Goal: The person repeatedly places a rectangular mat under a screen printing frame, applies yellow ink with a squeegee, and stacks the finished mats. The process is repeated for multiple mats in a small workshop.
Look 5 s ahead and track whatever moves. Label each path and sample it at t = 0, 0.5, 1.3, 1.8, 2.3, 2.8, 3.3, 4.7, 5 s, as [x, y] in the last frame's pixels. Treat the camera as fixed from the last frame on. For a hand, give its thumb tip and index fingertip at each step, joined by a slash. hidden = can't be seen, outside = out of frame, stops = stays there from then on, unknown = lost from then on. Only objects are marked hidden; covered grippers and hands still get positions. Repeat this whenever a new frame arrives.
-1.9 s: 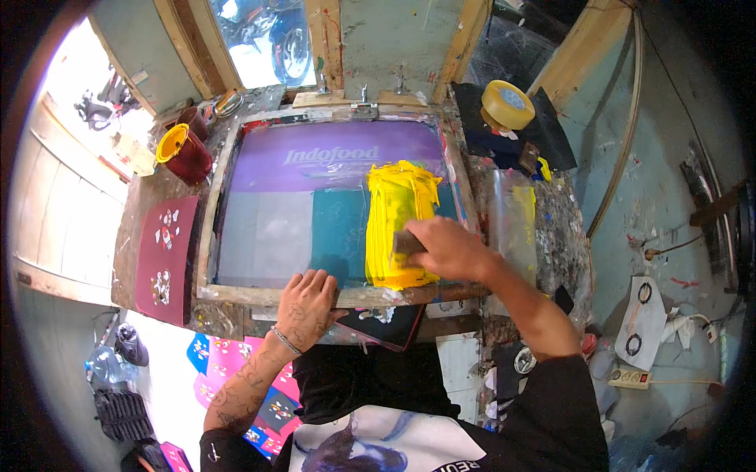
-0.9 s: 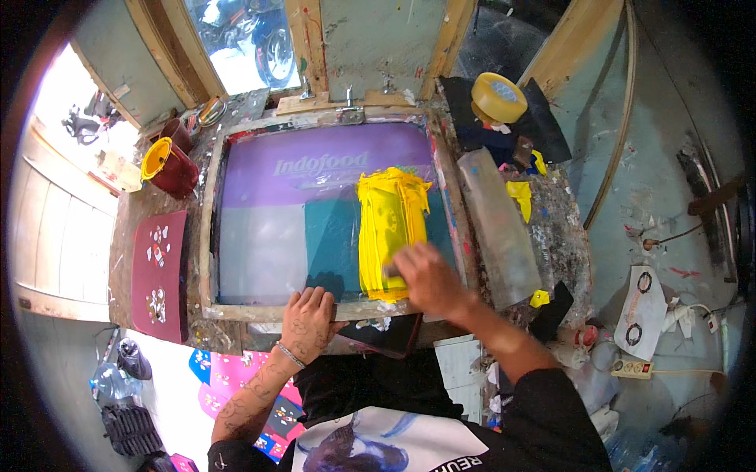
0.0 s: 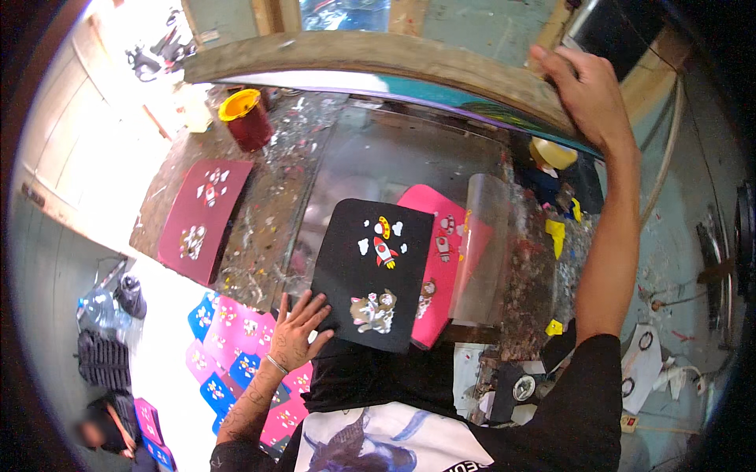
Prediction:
wooden screen printing frame: [396, 85] [418, 78] [458, 65] [474, 46] [485, 57] [414, 68] [458, 68] [446, 98] [405, 186]
small wooden squeegee: hidden hidden hidden hidden hidden hidden hidden [546, 78] [459, 269]
black printed mat: [372, 274] [314, 291] [284, 390] [234, 334] [266, 333] stops
pink printed mat: [443, 260] [443, 260] [443, 260] [443, 260] [443, 260] [417, 259] [421, 260] [423, 312] [423, 312]
left hand: [333, 332]/[327, 305] [290, 336]/[266, 328] [273, 395]/[281, 398] [246, 343]/[255, 346] [298, 349]/[296, 350] [364, 278]/[370, 235] [361, 296]/[373, 241] [512, 279]/[507, 206] [374, 286]/[375, 258]
right hand: [531, 53]/[549, 66] [551, 47]/[555, 49] [589, 59]/[588, 53] [615, 55]/[612, 51] [626, 57]/[613, 53] [524, 24]/[554, 56] [525, 18]/[567, 64] [514, 81]/[547, 96] [452, 281]/[469, 259]

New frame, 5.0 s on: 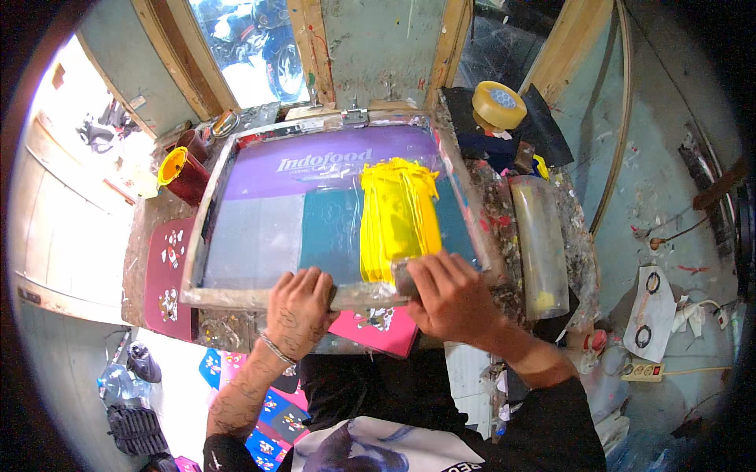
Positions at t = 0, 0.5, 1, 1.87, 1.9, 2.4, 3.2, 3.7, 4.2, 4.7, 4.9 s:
wooden screen printing frame: [333, 206] [336, 217] [337, 215] [323, 175] [319, 161] [281, 102] [369, 56] [394, 37] [387, 60] [332, 76] [346, 69]
small wooden squeegee: [408, 278] [407, 267] [397, 178] [426, 165] [426, 130] hidden hidden hidden hidden hidden hidden
pink printed mat: [378, 328] [378, 328] [378, 328] [378, 328] [378, 328] [307, 302] [251, 402] [284, 380] [286, 372] stops
left hand: [333, 311]/[324, 286] [351, 322]/[339, 302] [358, 320]/[342, 304] [325, 254]/[301, 208] [317, 254]/[286, 206] [290, 342]/[274, 314] [259, 425]/[254, 420] [305, 392]/[305, 390] [278, 373]/[272, 369] [335, 295]/[333, 248] [336, 305]/[336, 249]
right hand: [403, 293]/[416, 266] [413, 274]/[412, 259] [403, 183]/[397, 176] [387, 191]/[445, 166] [384, 154]/[447, 133] [398, 14]/[452, 28] outside outside [535, 1]/outside outside/[440, 21] outside/[466, 24]

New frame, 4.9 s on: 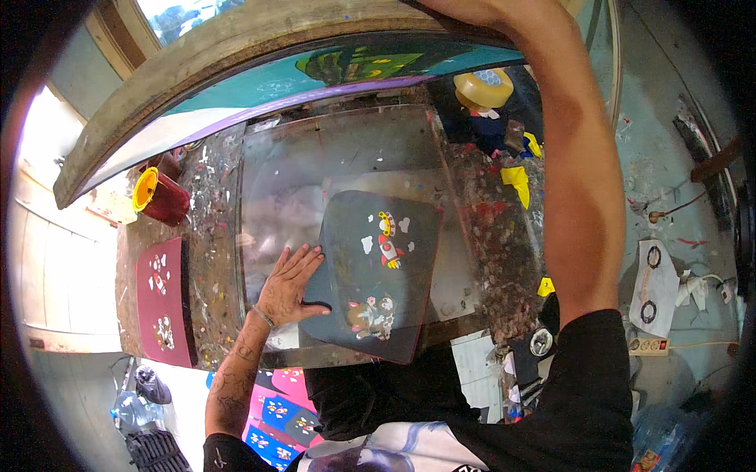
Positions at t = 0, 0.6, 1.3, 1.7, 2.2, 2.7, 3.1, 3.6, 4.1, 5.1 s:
wooden screen printing frame: [289, 65] [265, 79] [265, 84] [264, 86] [261, 90] [260, 92] [259, 94] [258, 96] [310, 222] [317, 220]
small wooden squeegee: hidden hidden hidden hidden hidden hidden hidden hidden [394, 295] [373, 169]
grey printed mat: [371, 275] [367, 275] [367, 278] [365, 276] [366, 276] [364, 276] [365, 277] [373, 344] stops
clear plastic sheet: [399, 257] [399, 257] [399, 257] [399, 257] [399, 257] [399, 257] [399, 257] [468, 208] [501, 217] [501, 217]
left hand: [327, 314]/[318, 256] [327, 314]/[313, 257] [327, 316]/[312, 255] [328, 315]/[313, 255] [328, 317]/[313, 255] [327, 318]/[313, 255] [328, 320]/[314, 256] [509, 294]/[490, 235] [321, 330]/[308, 312] [342, 335]/[322, 316]
right hand: outside outside outside outside outside outside outside outside/[414, 27] [398, 311]/[401, 286] [376, 180]/[370, 167]

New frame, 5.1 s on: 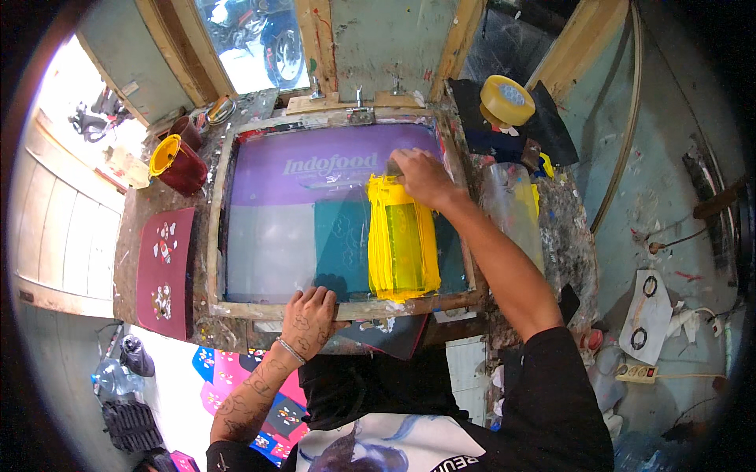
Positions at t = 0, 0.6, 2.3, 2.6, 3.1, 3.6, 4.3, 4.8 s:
wooden screen printing frame: [338, 210] [336, 210] [388, 36] [399, 34] [308, 68] [364, 48] [336, 46] [332, 55]
small wooden squeegee: [398, 169] [407, 292] hidden hidden hidden hidden hidden hidden
grey printed mat: [384, 334] [384, 334] [287, 398] [301, 397] stops
left hand: [346, 326]/[329, 305] [339, 324]/[317, 301] [312, 412]/[312, 412] [334, 424]/[335, 428] [380, 302]/[378, 274] [345, 296]/[345, 258] [336, 309]/[339, 255] [335, 311]/[335, 250]
right hand: [399, 180]/[395, 167] [394, 308]/[413, 283] outside outside outside outside outside outside

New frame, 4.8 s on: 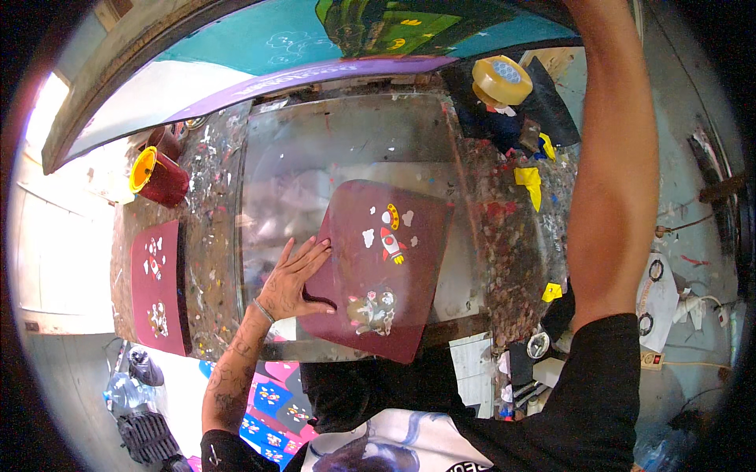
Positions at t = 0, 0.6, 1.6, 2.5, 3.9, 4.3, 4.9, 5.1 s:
wooden screen printing frame: [289, 41] [338, 135] [327, 208] [301, 181] hidden outside [272, 62] [256, 61]
small wooden squeegee: hidden [456, 86] [392, 177] [426, 216] hidden hidden hidden hidden
maroon printed mat: [376, 269] [390, 280] [390, 280] [390, 280] [266, 398] [351, 404] hidden hidden
clear plastic sheet: [404, 248] [404, 248] [404, 248] [404, 248] [404, 248] [404, 248] [458, 226] [466, 212]
left hand: [332, 313]/[328, 249] [320, 252]/[288, 188] [339, 327]/[324, 309] [314, 294]/[269, 248] [281, 427]/[280, 424] [363, 424]/[369, 433] [454, 341]/[448, 298] [467, 301]/[459, 270]
right hand: outside [393, 118]/[456, 84] [399, 178]/[394, 173] [377, 237]/[441, 204] unknown

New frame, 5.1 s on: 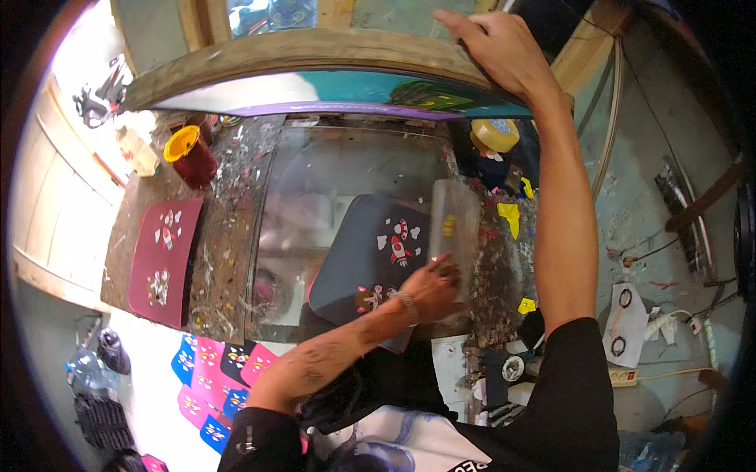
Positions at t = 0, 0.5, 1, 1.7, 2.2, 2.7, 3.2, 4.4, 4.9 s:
wooden screen printing frame: [343, 80] [388, 83] [378, 79] [366, 84] [365, 87] [373, 93] [351, 212] [358, 218] [343, 215]
grey printed mat: [372, 260] [380, 273] [377, 273] [377, 273] [377, 273] [378, 326] stops
clear plastic sheet: [455, 236] [404, 260] [404, 260] [404, 260] [404, 260] [479, 252] [504, 244] stops
left hand: [453, 306]/[447, 281] [336, 302]/[338, 250] [335, 304]/[332, 253] unknown
right hand: [436, 20]/[468, 38] [440, 13]/[495, 58] [433, 8]/[494, 58] [439, 12]/[494, 57] [439, 10]/[494, 58] [423, 23]/[473, 77] [408, 303]/[411, 282] [517, 292]/[528, 283] [420, 338]/[435, 286]

